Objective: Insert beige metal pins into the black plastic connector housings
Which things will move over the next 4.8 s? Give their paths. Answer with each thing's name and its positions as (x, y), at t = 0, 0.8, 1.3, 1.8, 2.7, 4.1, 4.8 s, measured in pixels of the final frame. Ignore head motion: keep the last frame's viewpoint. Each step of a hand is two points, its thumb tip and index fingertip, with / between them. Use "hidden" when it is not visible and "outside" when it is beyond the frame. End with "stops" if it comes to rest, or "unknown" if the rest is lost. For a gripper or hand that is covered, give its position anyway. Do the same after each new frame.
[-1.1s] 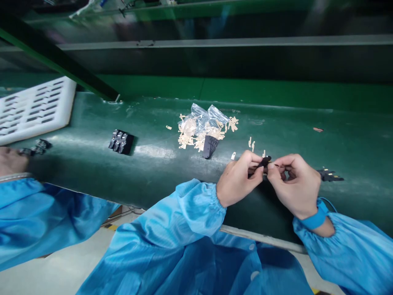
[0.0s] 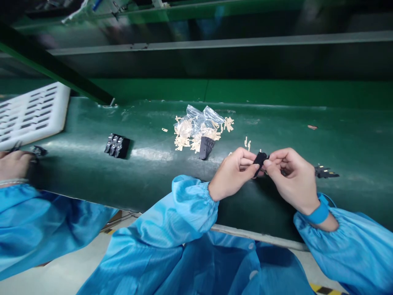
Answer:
black plastic connector housing: (259, 162) (267, 171) (268, 170) (273, 170) (275, 169) (267, 171) (279, 174)
left hand: (267, 166)/(255, 162) (266, 172)/(261, 166) (263, 169)/(260, 165) (263, 169)/(261, 167) (264, 172)/(262, 167) (263, 169)/(261, 166) (265, 173)/(262, 171)
right hand: (265, 161)/(269, 162) (271, 166)/(269, 164) (267, 169)/(266, 165) (276, 160)/(279, 163) (276, 159)/(280, 164) (261, 171)/(258, 162) (272, 158)/(264, 172)

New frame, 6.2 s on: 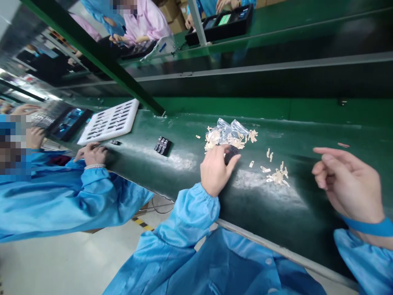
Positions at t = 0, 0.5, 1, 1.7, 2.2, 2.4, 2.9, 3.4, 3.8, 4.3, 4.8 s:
black plastic connector housing: hidden (235, 157) (287, 175) (271, 162) (267, 163) (264, 160) (271, 169) (268, 163) (268, 166) stops
stack of black housings: (231, 154) (236, 162) stops
small black insert with gold contacts: hidden hidden (337, 225) (283, 164) (281, 169) (283, 168) (282, 172) (285, 169) (287, 170) (287, 169) (282, 163)
left hand: (240, 157)/(231, 149) (235, 159)/(232, 159) (287, 176)/(289, 177) (286, 167)/(276, 173) (288, 169)/(274, 172) (281, 164)/(270, 167) (276, 174)/(275, 175) (277, 171)/(276, 169) (277, 171)/(276, 171) (276, 171)/(275, 171) (268, 166)/(272, 163)
right hand: (319, 156)/(315, 151) (370, 168)/(368, 165) (343, 227)/(346, 231) (286, 171)/(283, 173) (285, 175)/(284, 181) (285, 170)/(283, 170) (283, 174)/(281, 177) (293, 172)/(292, 177) (292, 171)/(289, 169) (299, 169)/(295, 171) (289, 165)/(288, 172)

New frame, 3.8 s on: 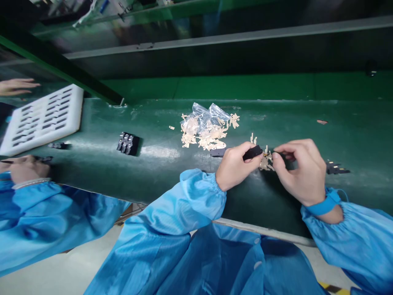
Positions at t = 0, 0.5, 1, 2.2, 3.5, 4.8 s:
black plastic connector housing: (252, 152) (253, 154) (253, 153) (264, 155) stops
small black insert with gold contacts: (271, 154) (271, 153) (265, 148) (270, 157) stops
left hand: (262, 157)/(260, 156) (260, 157)/(260, 157) (253, 152)/(256, 149) (266, 163)/(273, 153) stops
right hand: (275, 155)/(273, 153) (282, 152)/(279, 155) (273, 149)/(272, 156) (268, 158)/(274, 159) (271, 159)/(275, 159) (271, 159)/(275, 160)

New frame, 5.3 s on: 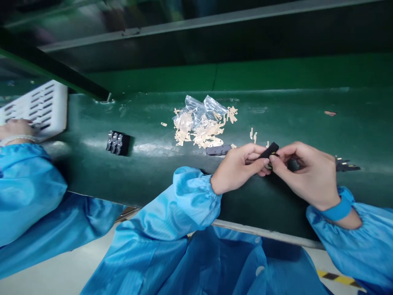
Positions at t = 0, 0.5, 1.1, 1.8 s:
small black insert with gold contacts: (271, 161) (270, 160) (270, 148) (268, 152)
left hand: (275, 162)/(271, 157) (274, 162)/(269, 158) (266, 148)/(261, 152) (270, 161)/(261, 155)
right hand: (274, 158)/(279, 162) (273, 157)/(277, 161) (283, 151)/(282, 149) (273, 156)/(273, 158)

